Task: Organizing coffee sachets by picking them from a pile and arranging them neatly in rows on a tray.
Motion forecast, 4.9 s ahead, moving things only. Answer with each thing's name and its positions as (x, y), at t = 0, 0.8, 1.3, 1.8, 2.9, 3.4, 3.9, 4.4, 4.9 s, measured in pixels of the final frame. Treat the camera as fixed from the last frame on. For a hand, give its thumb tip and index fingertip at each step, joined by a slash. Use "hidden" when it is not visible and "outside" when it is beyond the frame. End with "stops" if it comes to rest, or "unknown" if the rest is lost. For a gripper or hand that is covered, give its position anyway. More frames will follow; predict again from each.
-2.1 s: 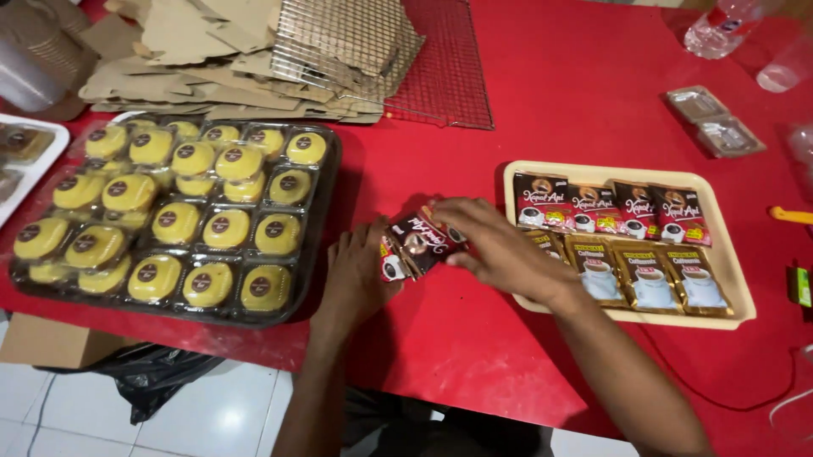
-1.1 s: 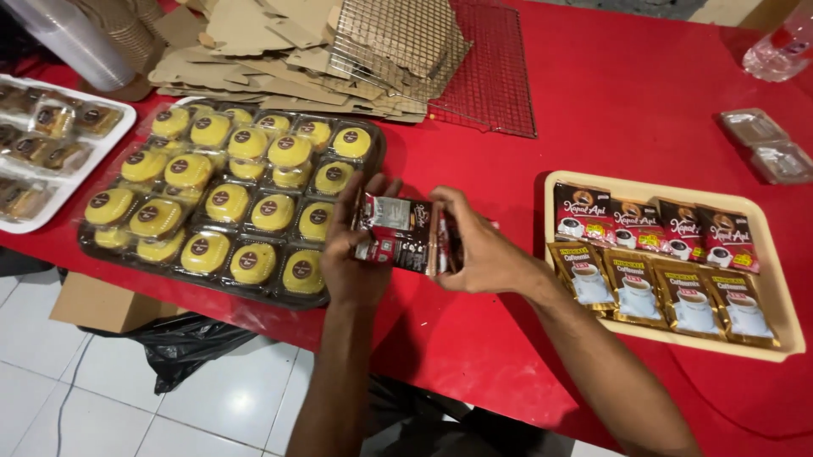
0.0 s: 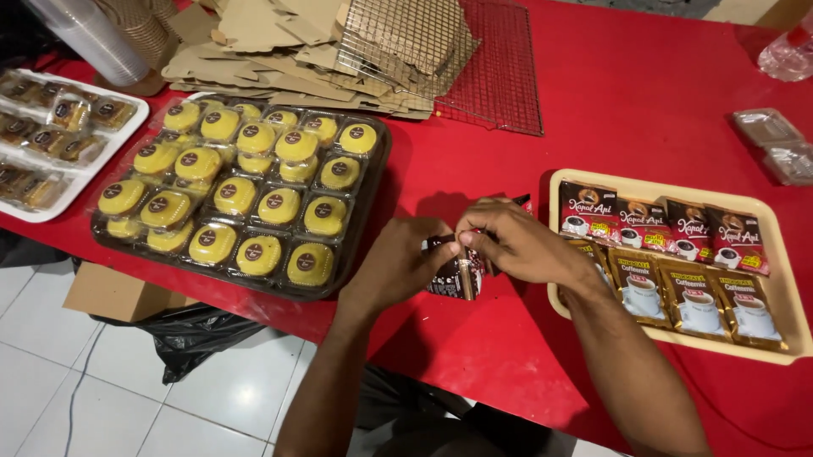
strip of Kapal Api coffee sachets: (489, 248) (485, 260) (499, 260) (514, 252) (503, 221) (519, 214) (522, 209) (529, 196) (535, 196)
black and red Kapal Api sachet: (442, 267) (449, 265) (445, 265) (453, 270) (464, 237) (480, 220) (481, 211) (484, 200) (490, 202)
left hand: (453, 249)/(454, 248) (461, 235)/(460, 238) (460, 240)/(457, 242) (498, 264)/(484, 258) (468, 237)/(467, 236) (512, 217)/(489, 221) (507, 206)/(496, 217) (507, 192)/(503, 206) (519, 202)/(511, 198)
right hand: (459, 236)/(472, 250) (463, 221)/(461, 238) (470, 260)/(457, 234) (495, 287)/(495, 267) (477, 239)/(478, 242) (503, 237)/(505, 237) (504, 230)/(513, 234) (508, 221)/(511, 223) (513, 219)/(530, 218)

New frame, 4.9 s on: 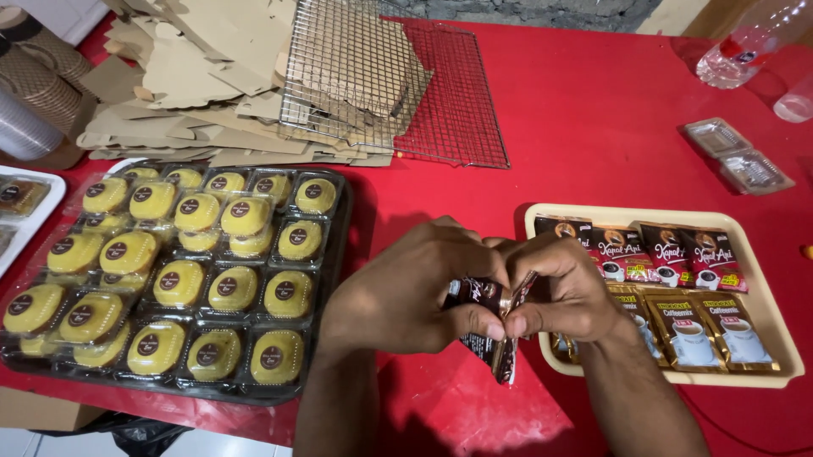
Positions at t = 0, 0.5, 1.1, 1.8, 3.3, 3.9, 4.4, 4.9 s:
strip of Kapal Api coffee sachets: (527, 302) (534, 298) (515, 297) (524, 295) (508, 285) stops
black and red Kapal Api sachet: (478, 320) (482, 307) (474, 300) (467, 290) (468, 276) stops
left hand: (513, 328)/(499, 306) (522, 322)/(505, 297) (474, 309)/(465, 295) (478, 298)/(480, 294) (471, 289)/(457, 281) (447, 272)/(463, 281) (490, 298)/(469, 271) (488, 302)/(476, 284)
right hand: (506, 330)/(522, 315) (512, 318)/(525, 308) (472, 335)/(460, 323) (479, 323)/(483, 313) (484, 292)/(486, 289) (481, 286)/(493, 283) (474, 296)/(480, 294) (479, 292)/(474, 283)

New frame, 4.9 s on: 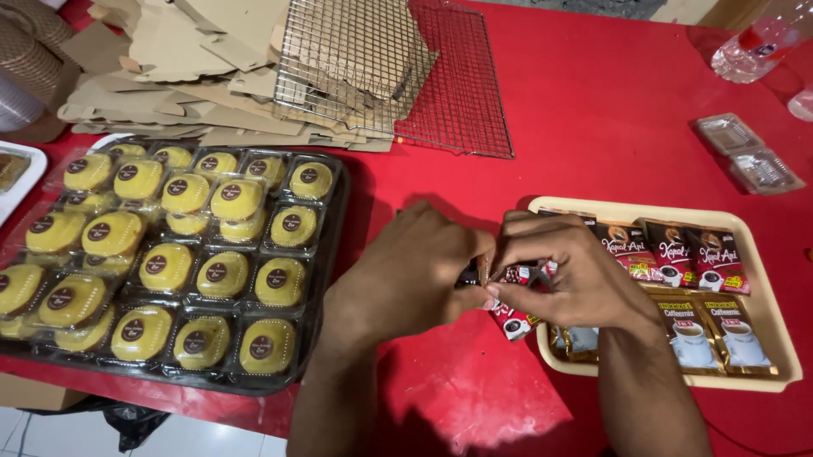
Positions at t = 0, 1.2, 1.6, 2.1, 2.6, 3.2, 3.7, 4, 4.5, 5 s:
strip of Kapal Api coffee sachets: (518, 286) (518, 253) (498, 255) (482, 241) stops
black and red Kapal Api sachet: (470, 273) (424, 220) (484, 220) (505, 229) (506, 228) (523, 215) (527, 213) (536, 212) (513, 279) (537, 266)
black and red Kapal Api sachet: (513, 317) (503, 304) (490, 311) stops
left hand: (491, 300)/(479, 281) (487, 232)/(472, 230) (537, 237)/(517, 214) (516, 222)/(493, 218) (518, 217)/(499, 217) (535, 222)/(490, 220) (493, 213)/(490, 187) (468, 194)/(464, 174) (484, 200)/(469, 174) (495, 203)/(488, 188)
right hand: (482, 290)/(477, 281) (557, 232)/(561, 222) (515, 242)/(520, 218) (536, 208)/(540, 201) (524, 249)/(541, 210) (529, 220)/(561, 193) (570, 210)/(567, 214) (581, 204)/(582, 210) (543, 274)/(532, 267) (533, 231)/(526, 230)

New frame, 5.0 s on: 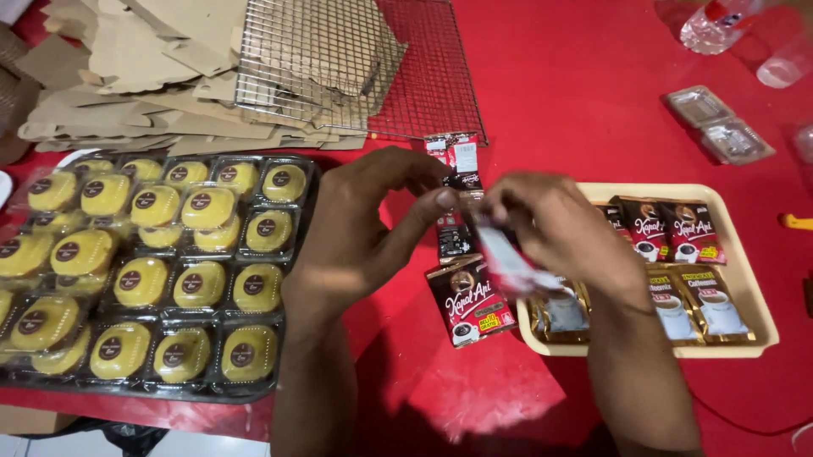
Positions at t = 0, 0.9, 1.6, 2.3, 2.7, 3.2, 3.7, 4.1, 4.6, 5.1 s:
black and red Kapal Api sachet: (508, 254) (508, 233) (461, 220) (566, 200) (573, 194) (611, 216) (614, 221) (613, 226) stops
left hand: (446, 196)/(442, 180) (485, 240)/(487, 205) (444, 224)/(447, 221) (529, 199)/(523, 206) (538, 188)/(537, 193) (604, 228)/(579, 188) (618, 254)/(594, 209) (606, 270)/(594, 216) (609, 257)/(603, 213) (604, 257)/(600, 216)
right hand: (502, 219)/(494, 218) (543, 210)/(530, 215) (508, 216)/(500, 220) (607, 178)/(598, 200) (616, 177)/(608, 191) (647, 201)/(646, 199) (643, 215)/(634, 210) (640, 219)/(634, 213) (632, 229)/(636, 208) (630, 246)/(630, 213)

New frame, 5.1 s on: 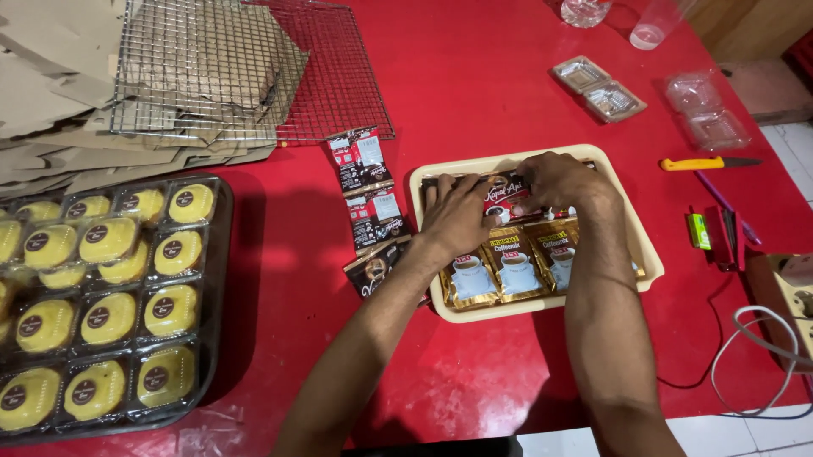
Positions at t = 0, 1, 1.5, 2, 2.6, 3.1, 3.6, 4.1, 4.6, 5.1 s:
strip of Kapal Api coffee sachets: (373, 215) (373, 215) (373, 215) (373, 221) (360, 238) (357, 219) (341, 222) (331, 223) (322, 228) (300, 239)
black and red Kapal Api sachet: (380, 273) (380, 273) (380, 273) (378, 302) (276, 308) (331, 313) (307, 321) (306, 328) (303, 326) (299, 322)
left hand: (494, 223)/(489, 187) (502, 228)/(495, 178) (417, 250)/(395, 207) (366, 311)/(354, 287) (257, 324)/(226, 294) (337, 314)/(329, 306) (301, 310)/(303, 311) (299, 310)/(302, 308) (295, 300)/(297, 305) (290, 284)/(294, 293)
right hand: (521, 210)/(521, 180) (514, 222)/(511, 181) (501, 200)/(489, 151) (365, 301)/(324, 246) (348, 286)/(323, 269) (331, 312)/(340, 314) (305, 297)/(307, 307) (292, 303)/(300, 313) (284, 294)/(297, 308) (295, 276)/(296, 291)

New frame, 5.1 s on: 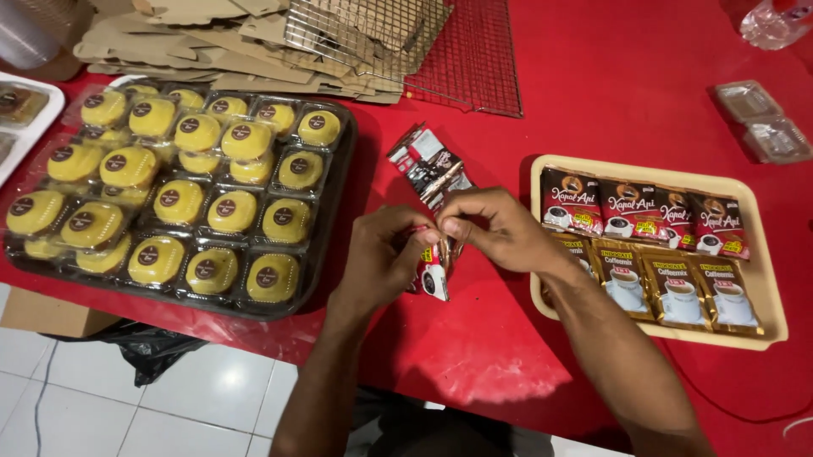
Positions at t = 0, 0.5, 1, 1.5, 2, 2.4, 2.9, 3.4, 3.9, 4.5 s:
strip of Kapal Api coffee sachets: (445, 190) (463, 205) (453, 205) (454, 210) (465, 218) (456, 220) (457, 236) (453, 232) stops
black and red Kapal Api sachet: (427, 269) (430, 291) (419, 294) (418, 292) (424, 291) (411, 279) (433, 228) (462, 200) (496, 207) (517, 308)
left hand: (440, 231)/(439, 240) (446, 288)/(435, 278) (444, 276)/(420, 284) (446, 276)/(444, 270) (457, 286)/(443, 266) (436, 271)/(438, 260) (424, 207)/(424, 203) (439, 219)/(429, 215) (412, 232)/(418, 191) (413, 221)/(410, 198)
right hand: (442, 224)/(436, 238) (456, 289)/(461, 269) (451, 277)/(471, 280) (454, 294)/(473, 278) (462, 286)/(474, 276) (471, 265)/(462, 266) (439, 280)/(429, 224) (487, 196)/(498, 183) (524, 181)/(522, 184) (538, 246)/(532, 254)

